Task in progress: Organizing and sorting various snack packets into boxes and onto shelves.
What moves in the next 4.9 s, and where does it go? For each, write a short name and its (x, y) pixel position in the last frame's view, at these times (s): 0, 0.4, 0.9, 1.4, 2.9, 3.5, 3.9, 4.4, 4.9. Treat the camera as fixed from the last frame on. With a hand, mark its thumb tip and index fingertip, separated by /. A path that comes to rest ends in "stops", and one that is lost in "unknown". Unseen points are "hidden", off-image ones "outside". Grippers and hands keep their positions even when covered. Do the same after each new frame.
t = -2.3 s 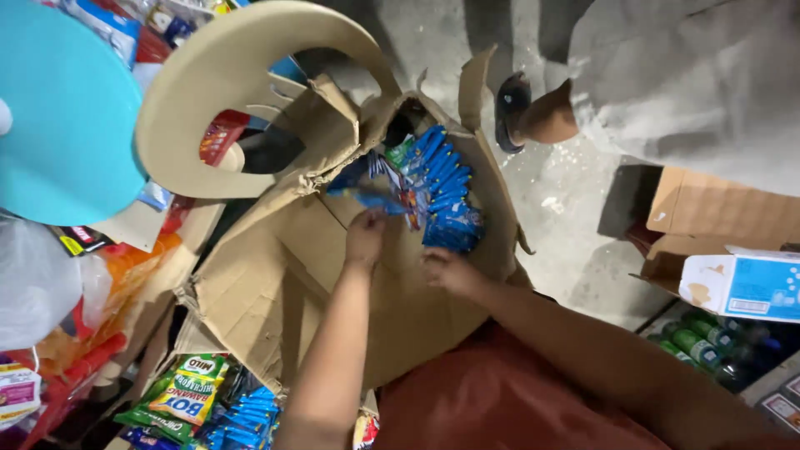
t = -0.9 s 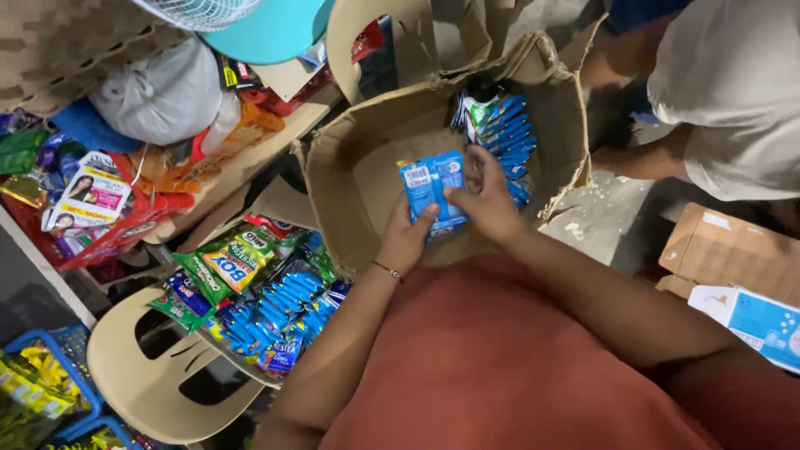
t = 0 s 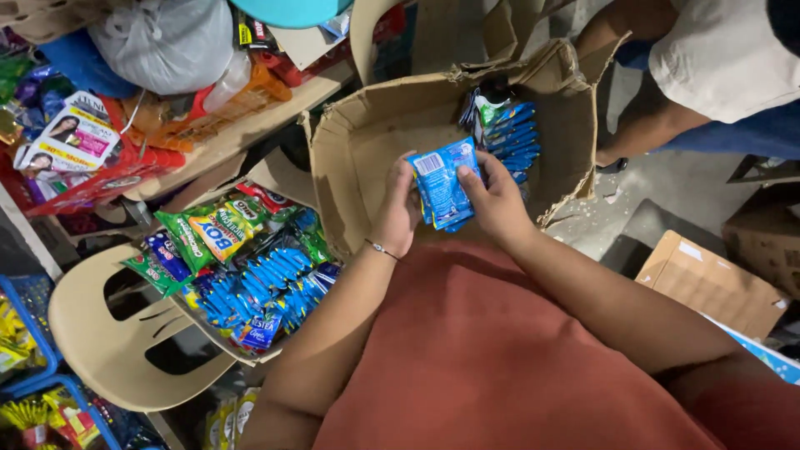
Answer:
first bunch of blue milk sachets: (446, 184) (399, 206) (304, 274) (279, 319) (270, 320) stops
second bunch of blue milk sachets: (519, 166) (519, 166) (519, 166) (519, 166) (519, 166) (495, 197) (499, 192) (471, 222) (408, 212)
left hand: (401, 166)/(415, 152) (394, 197)/(359, 169) (289, 276)/(268, 278) (273, 335)/(253, 324) (480, 205)/(469, 199) (477, 200)/(477, 199) (474, 213)/(478, 211) (421, 227)/(420, 197) (375, 223)/(382, 207)
right hand: (461, 170)/(456, 161) (409, 198)/(418, 159) (308, 281)/(317, 232) (274, 337)/(278, 325) (507, 250)/(499, 238) (506, 238)/(497, 231) (494, 227)/(498, 204) (455, 236)/(458, 232) (432, 222)/(439, 216)

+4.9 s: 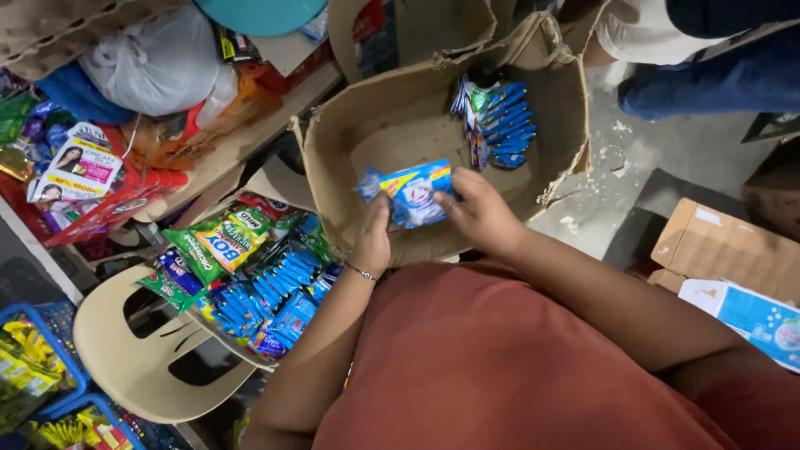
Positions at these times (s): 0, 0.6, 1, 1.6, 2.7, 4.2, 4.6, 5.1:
second bunch of blue milk sachets: (410, 194) (408, 188) (423, 156) (440, 163) (469, 172) (226, 355) (254, 337) (238, 349)
left hand: (381, 211)/(386, 195) (405, 200)/(395, 176) (400, 192)/(393, 173) (444, 165)/(405, 116) (473, 176)/(459, 139) (224, 363)/(213, 367) (259, 353)/(245, 357) (248, 352)/(214, 354)
right hand: (433, 199)/(440, 194) (425, 192)/(420, 178) (440, 152)/(424, 149) (466, 182)/(473, 142) (496, 142)/(497, 98) (240, 338)/(251, 324) (295, 334)/(274, 325) (261, 329)/(275, 340)

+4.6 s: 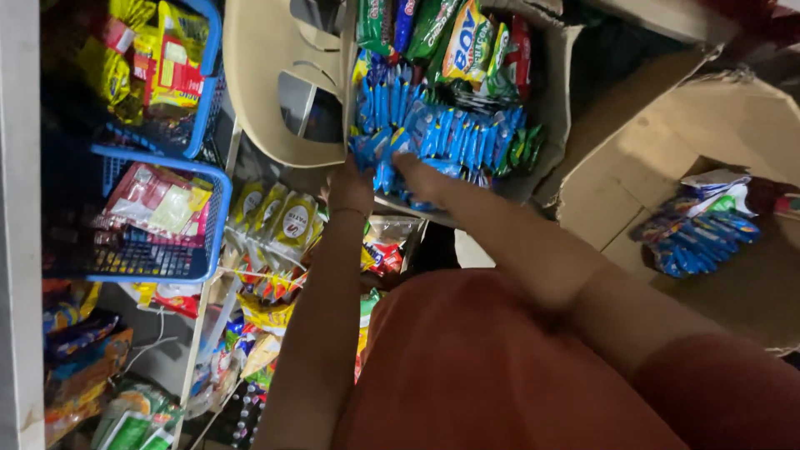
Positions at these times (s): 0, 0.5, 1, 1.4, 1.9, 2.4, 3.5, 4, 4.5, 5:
second bunch of blue milk sachets: (379, 153) (376, 154) (382, 158) (408, 161) stops
large bunch of blue milk sachets: (702, 241) (702, 241) (702, 241) (702, 241) (702, 241) (702, 241) (766, 303) (798, 309) (766, 311) outside
left hand: (372, 172)/(352, 157) (393, 174)/(371, 138) (406, 153)/(403, 148) (420, 168)/(403, 136) (623, 270)/(642, 271) (681, 276)/(681, 278) outside outside outside outside
right hand: (403, 189)/(392, 158) (394, 154)/(388, 175) (421, 162)/(411, 119) (509, 193)/(509, 159) (682, 291)/(680, 282) (670, 289)/(671, 287) outside outside outside outside

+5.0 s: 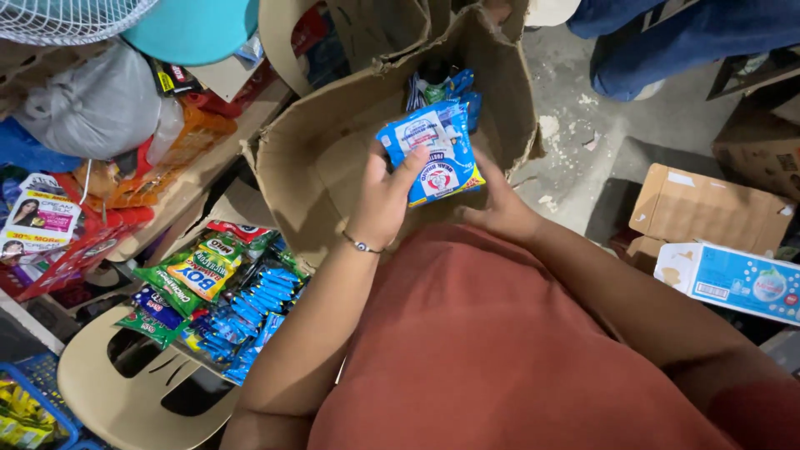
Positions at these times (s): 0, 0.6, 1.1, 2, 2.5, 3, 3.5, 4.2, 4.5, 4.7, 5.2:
large bunch of blue milk sachets: (431, 154) (432, 183) (449, 210) (399, 154) (392, 163) (404, 192) (406, 185) (400, 192) (405, 195) (410, 196) (401, 217)
left hand: (420, 150)/(413, 126) (423, 187)/(401, 148) (439, 214)/(435, 171) (362, 140)/(380, 124) (360, 163)/(376, 137) (403, 206)/(356, 143) (391, 191)/(406, 158) (387, 197)/(387, 168) (387, 198)/(402, 172) (392, 196)/(380, 150) (382, 236)/(406, 213)
right hand: (465, 204)/(472, 143) (441, 161)/(444, 143) (446, 197)/(433, 155) (413, 201)/(397, 198) (416, 216)/(403, 180) (410, 163)/(409, 158) (460, 175)/(420, 163) (425, 159)/(417, 161) (427, 168)/(413, 171) (426, 170)/(409, 175) (447, 189)/(419, 188)

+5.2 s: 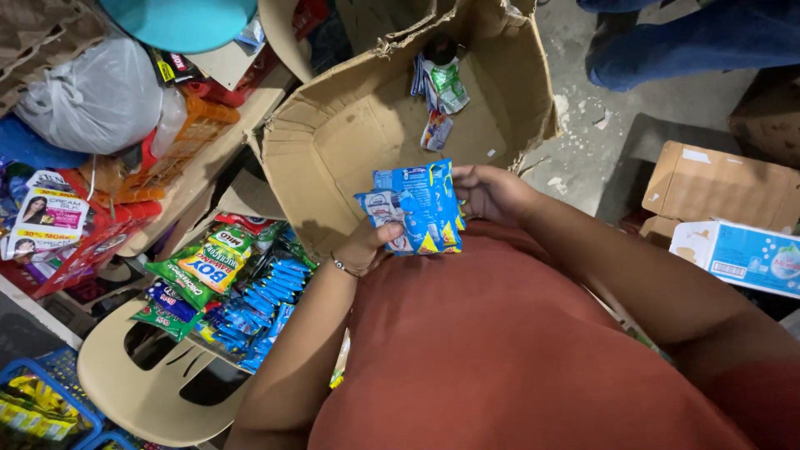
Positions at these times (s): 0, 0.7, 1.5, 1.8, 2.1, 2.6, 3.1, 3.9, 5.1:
large bunch of blue milk sachets: (414, 207) (402, 177) (397, 184) (400, 183) (414, 184) (411, 149) (452, 125) (400, 139) (227, 255)
left hand: (398, 228)/(420, 203) (370, 197)/(398, 159) (374, 198)/(391, 170) (366, 207)/(397, 162) (368, 209)/(409, 159) (368, 175)/(394, 138) (446, 145)/(408, 79) (439, 146)/(370, 112) (223, 277)/(212, 275)
right hand: (462, 177)/(433, 177) (458, 188)/(452, 156) (447, 112)/(425, 118) (444, 123)/(428, 104) (439, 159)/(425, 140) (449, 103)/(418, 123) (472, 58)/(428, 96) (421, 92)/(388, 126) (246, 249)/(249, 213)

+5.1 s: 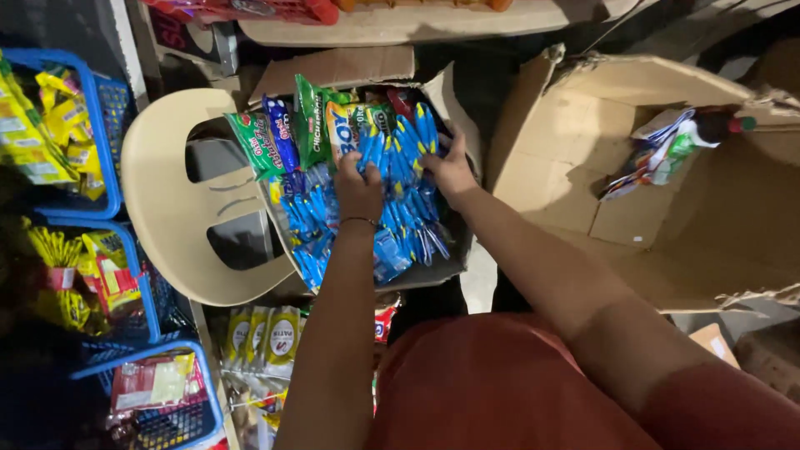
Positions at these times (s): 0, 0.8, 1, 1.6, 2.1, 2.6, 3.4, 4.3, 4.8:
white and purple sachets: (625, 183) (625, 183) (625, 183) (625, 183) (625, 183) (628, 182) (661, 196) (410, 241) (405, 243)
left hand: (371, 165)/(360, 152) (395, 178)/(382, 134) (393, 164)/(382, 124) (449, 184)/(431, 161) (641, 223)/(647, 208) (624, 184)/(620, 174) (646, 182)/(634, 160) (399, 239)/(395, 228) (394, 245)/(385, 235)
right hand: (423, 160)/(447, 124) (432, 154)/(431, 126) (431, 141)/(429, 116) (499, 188)/(494, 168) (634, 212)/(629, 206) (589, 204)/(585, 204) (678, 199)/(679, 183) (411, 242)/(412, 232) (419, 248)/(412, 220)

